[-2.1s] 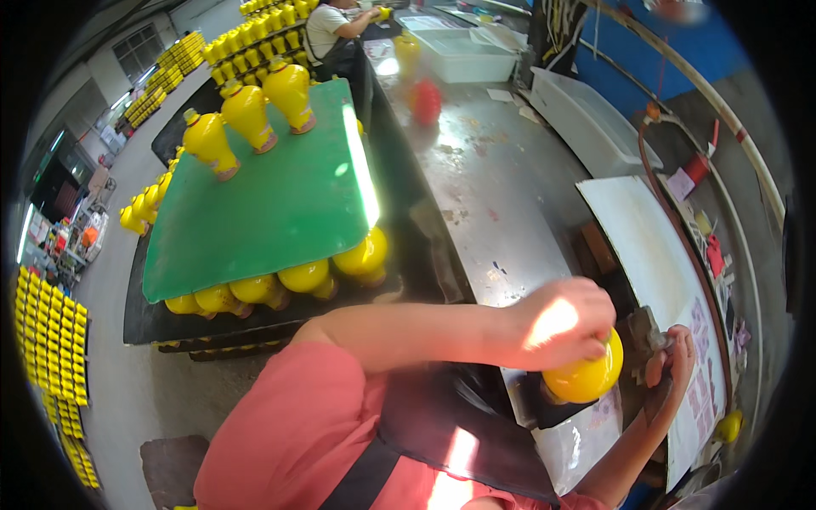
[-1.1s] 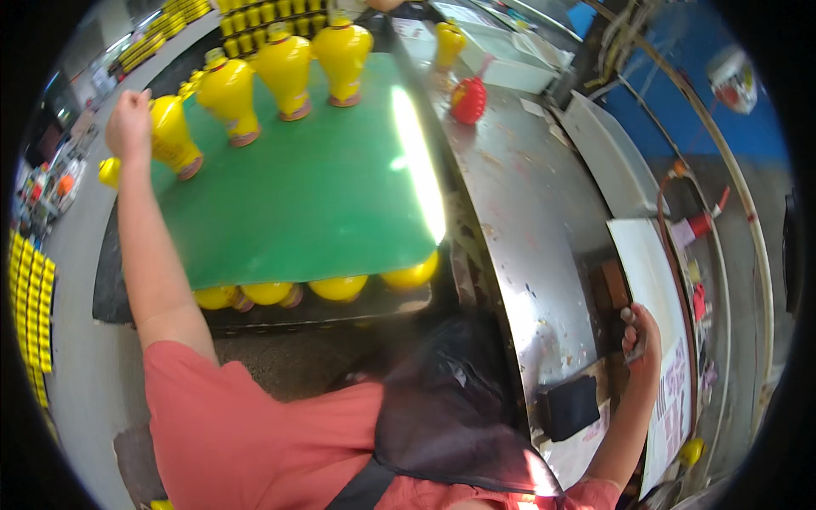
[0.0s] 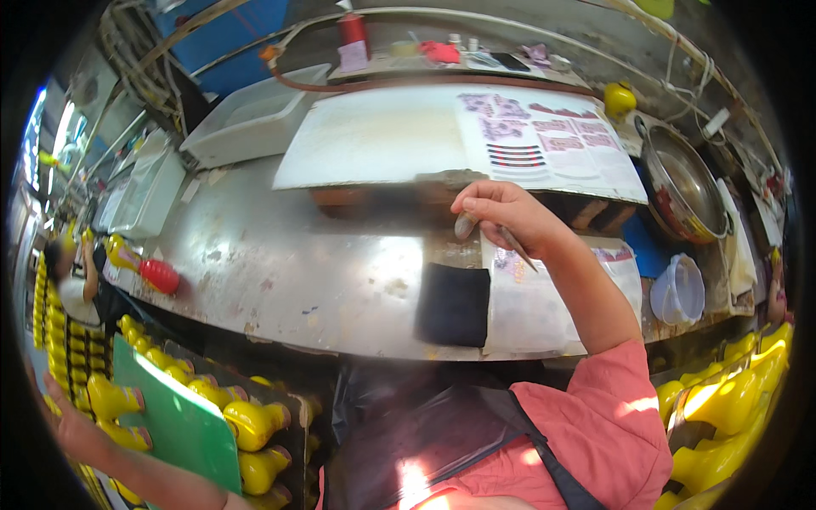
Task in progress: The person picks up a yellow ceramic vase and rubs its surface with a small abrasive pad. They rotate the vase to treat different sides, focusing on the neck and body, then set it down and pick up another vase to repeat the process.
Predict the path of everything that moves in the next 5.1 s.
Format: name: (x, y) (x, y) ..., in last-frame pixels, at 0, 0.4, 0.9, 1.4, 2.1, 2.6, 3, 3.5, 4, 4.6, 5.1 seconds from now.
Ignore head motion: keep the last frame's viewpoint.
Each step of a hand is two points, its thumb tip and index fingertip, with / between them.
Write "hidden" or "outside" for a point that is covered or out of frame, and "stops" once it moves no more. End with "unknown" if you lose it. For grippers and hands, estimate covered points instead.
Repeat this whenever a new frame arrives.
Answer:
yellow ceramic vase: hidden (723, 401) (723, 401) (726, 397) (585, 291) (459, 248) (458, 253) (459, 249) (437, 248) (408, 255) (442, 248)
flat brown scraper: (516, 247) (580, 316) hidden (738, 418) (657, 316) (490, 311) (478, 331) (473, 343) (540, 330) (672, 313) (640, 318)
small grey pad: (464, 226) (553, 264) hidden hidden hidden hidden (509, 247) (504, 268) hidden hidden hidden
left hand: (44, 353)/(30, 332) (243, 127)/(259, 90) (511, 202)/(525, 193) (515, 255)/(523, 245) (545, 362)/(566, 224) (464, 266)/(416, 215) (451, 271)/(415, 221) (464, 265)/(439, 223) (446, 268)/(415, 223) (419, 274)/(406, 241) (442, 269)/(416, 224)
right hand: (465, 204)/(458, 212) (557, 249)/(549, 243) unknown

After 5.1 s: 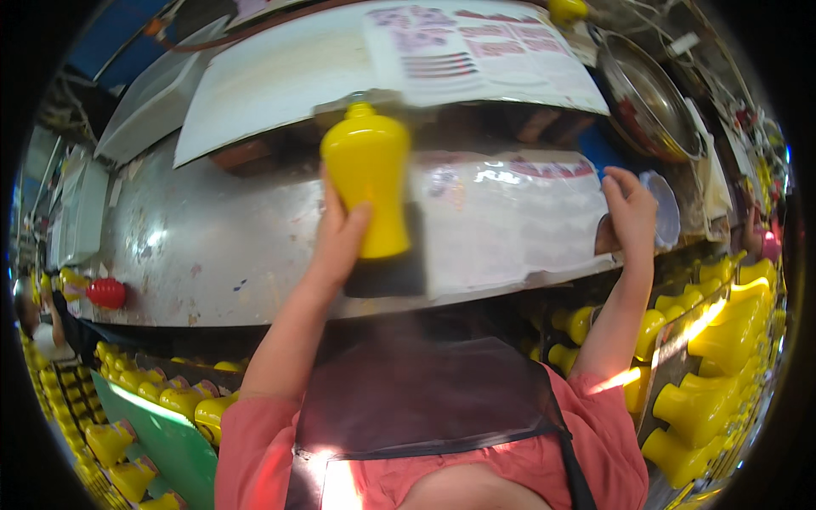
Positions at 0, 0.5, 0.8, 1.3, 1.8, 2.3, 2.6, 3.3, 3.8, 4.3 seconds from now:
flat brown scraper: (607, 236) (451, 229) (447, 237) (640, 222) (643, 242) (590, 205) (533, 147) (525, 145) (480, 199) (436, 171)
small grey pad: hidden hidden hidden hidden hidden hidden (544, 79) (534, 74) (480, 113) (408, 88)
left hand: (364, 203)/(328, 158) (391, 207)/(364, 159) (388, 212)/(366, 166) (376, 216)/(322, 154) (383, 212)/(346, 159) (382, 212)/(339, 162) (373, 216)/(338, 162) (372, 218)/(339, 160) (376, 211)/(340, 157) (381, 216)/(338, 161)
right hand: (606, 179)/(609, 170) (408, 175)/(425, 118) (408, 183)/(419, 125) (649, 171)/(666, 171) (644, 194)/(657, 205) (589, 148)/(591, 145) (525, 93)/(522, 87) (510, 83)/(505, 76) (452, 135)/(447, 124) (409, 114)/(379, 102)

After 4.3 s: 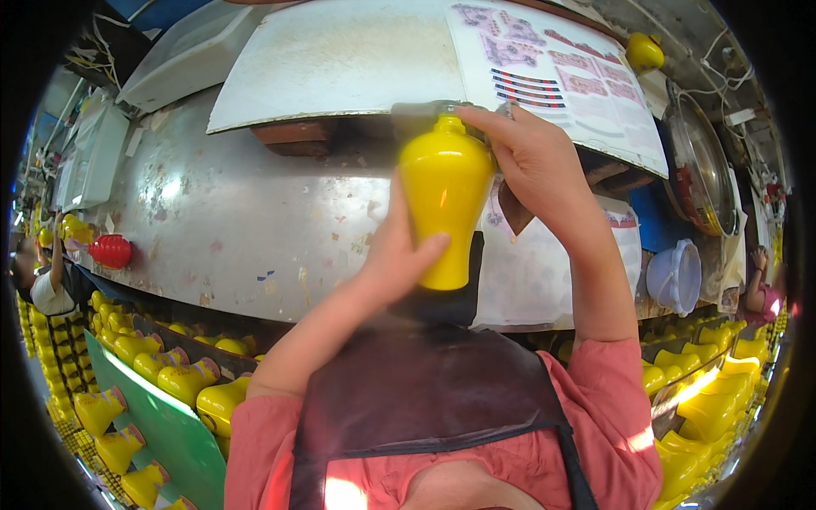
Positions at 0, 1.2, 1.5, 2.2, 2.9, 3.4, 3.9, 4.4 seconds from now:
yellow ceramic vase: (445, 198) (447, 199) (450, 200) (445, 199) (442, 228) stops
flat brown scraper: (514, 208) (524, 300) (552, 267) (551, 305) (547, 359) (527, 365) (538, 327) (536, 296)
small grey pad: (505, 111) (547, 237) (579, 208) (558, 270) (541, 271) hidden hidden hidden
pink patterned decal strip: (621, 219) (621, 219) (615, 226) (586, 266) (559, 325) (489, 429) (403, 371) (421, 306)
left hand: (441, 236)/(402, 164) (430, 230)/(397, 161) (431, 225)/(402, 157) (441, 220)/(403, 159) (499, 306)/(499, 283) (486, 280)/(484, 274) (382, 244)/(382, 234) (399, 255)/(378, 224)
right hand: (499, 140)/(469, 117) (529, 251)/(529, 235) (562, 221)/(570, 208) (532, 293)/(547, 269) (551, 299)/(540, 275) (508, 307)/(504, 240) (484, 294)/(488, 286) (493, 251)/(496, 250)

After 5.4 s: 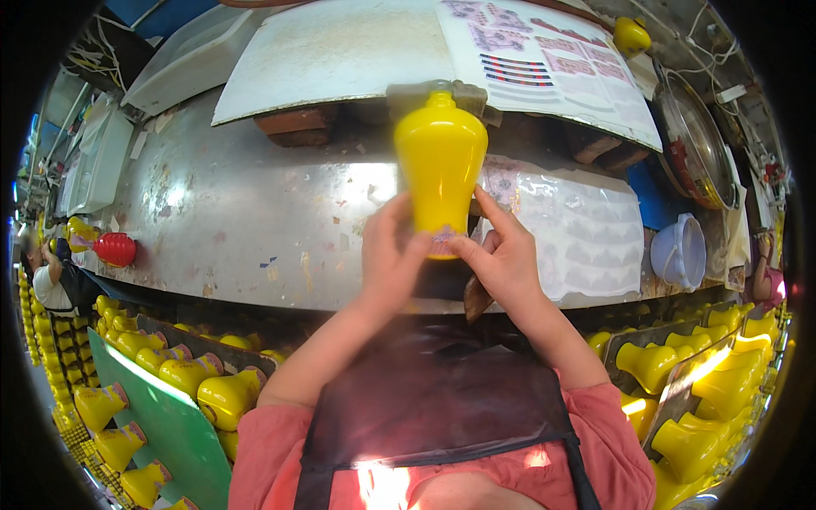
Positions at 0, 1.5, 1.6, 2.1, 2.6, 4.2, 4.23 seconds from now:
yellow ceramic vase: (440, 168) (432, 180) (431, 178) (433, 169) (432, 168) (430, 194) (430, 192)
flat brown scraper: (477, 293) (490, 295) (484, 297) (482, 299) (483, 298) (458, 343) (458, 343)
left hand: (425, 235)/(404, 196) (430, 229)/(410, 187) (434, 231)/(410, 189) (436, 236)/(412, 196) (438, 236)/(413, 195) (431, 276)/(419, 230) (433, 277)/(421, 231)
right hand: (452, 240)/(478, 182) (467, 230)/(482, 187) (463, 233)/(481, 189) (459, 240)/(480, 192) (462, 241)/(481, 194) (464, 289)/(473, 229) (460, 294)/(473, 230)

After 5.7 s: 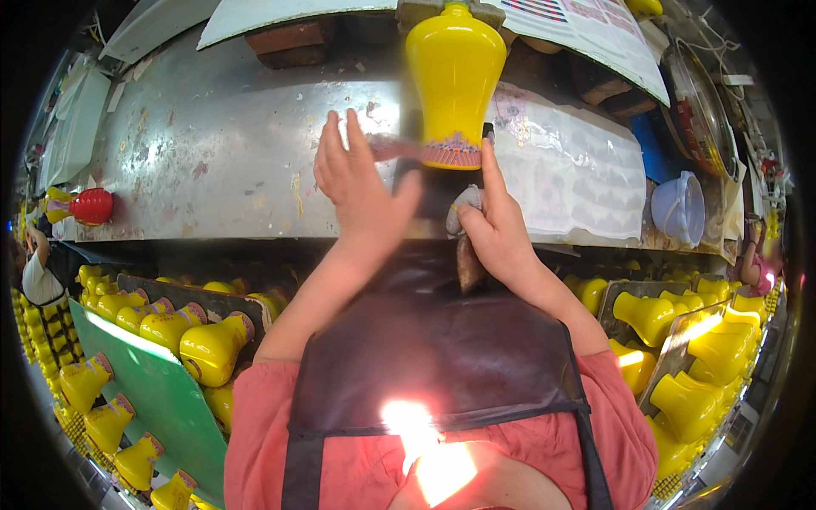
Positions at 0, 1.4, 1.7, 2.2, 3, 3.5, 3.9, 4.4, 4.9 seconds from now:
small grey pad: (464, 209) (476, 118) (479, 127) (467, 136) hidden hidden hidden hidden hidden
left hand: (406, 171)/(345, 112) (426, 193)/(420, 140) (427, 198)/(413, 140) (430, 203)/(416, 141) (435, 202)/(420, 142) (437, 201)/(421, 138) (432, 188)/(408, 131) (441, 163)/(428, 131) (437, 169)/(402, 101)
right hand: (467, 211)/(487, 149) (457, 157)/(449, 127) (489, 143)/(498, 114) (484, 147)/(492, 120) (464, 202)/(483, 144) (447, 164)/(484, 92) (444, 163)/(490, 92) (441, 159)/(495, 84) (447, 159)/(494, 84)

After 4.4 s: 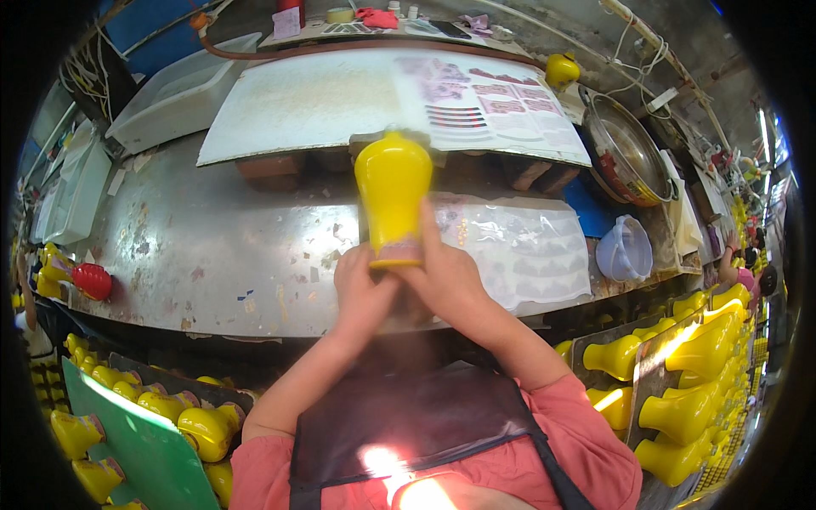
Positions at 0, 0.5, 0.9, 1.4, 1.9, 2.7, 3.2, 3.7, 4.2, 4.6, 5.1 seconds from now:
flat brown scraper: hidden hidden (440, 301) (459, 299) (447, 305) (444, 302) (451, 299) (433, 306) (448, 297) (444, 302) (436, 303)
left hand: (395, 270)/(383, 244) (392, 276)/(360, 222) (404, 265)/(382, 208) (401, 268)/(373, 209) (394, 254)/(364, 205) (392, 260)/(367, 206) (406, 265)/(370, 204) (392, 259)/(368, 211) (406, 271)/(373, 216) (377, 253)/(362, 208) (384, 250)/(365, 209)
right hand: (393, 267)/(429, 199) (397, 266)/(428, 198) (409, 257)/(435, 203) (429, 243)/(426, 231) (415, 258)/(421, 259) (418, 257)/(420, 257) (418, 250)/(416, 250) (409, 258)/(419, 236) (419, 247)/(415, 226) (419, 256)/(415, 229) (411, 253)/(411, 228)

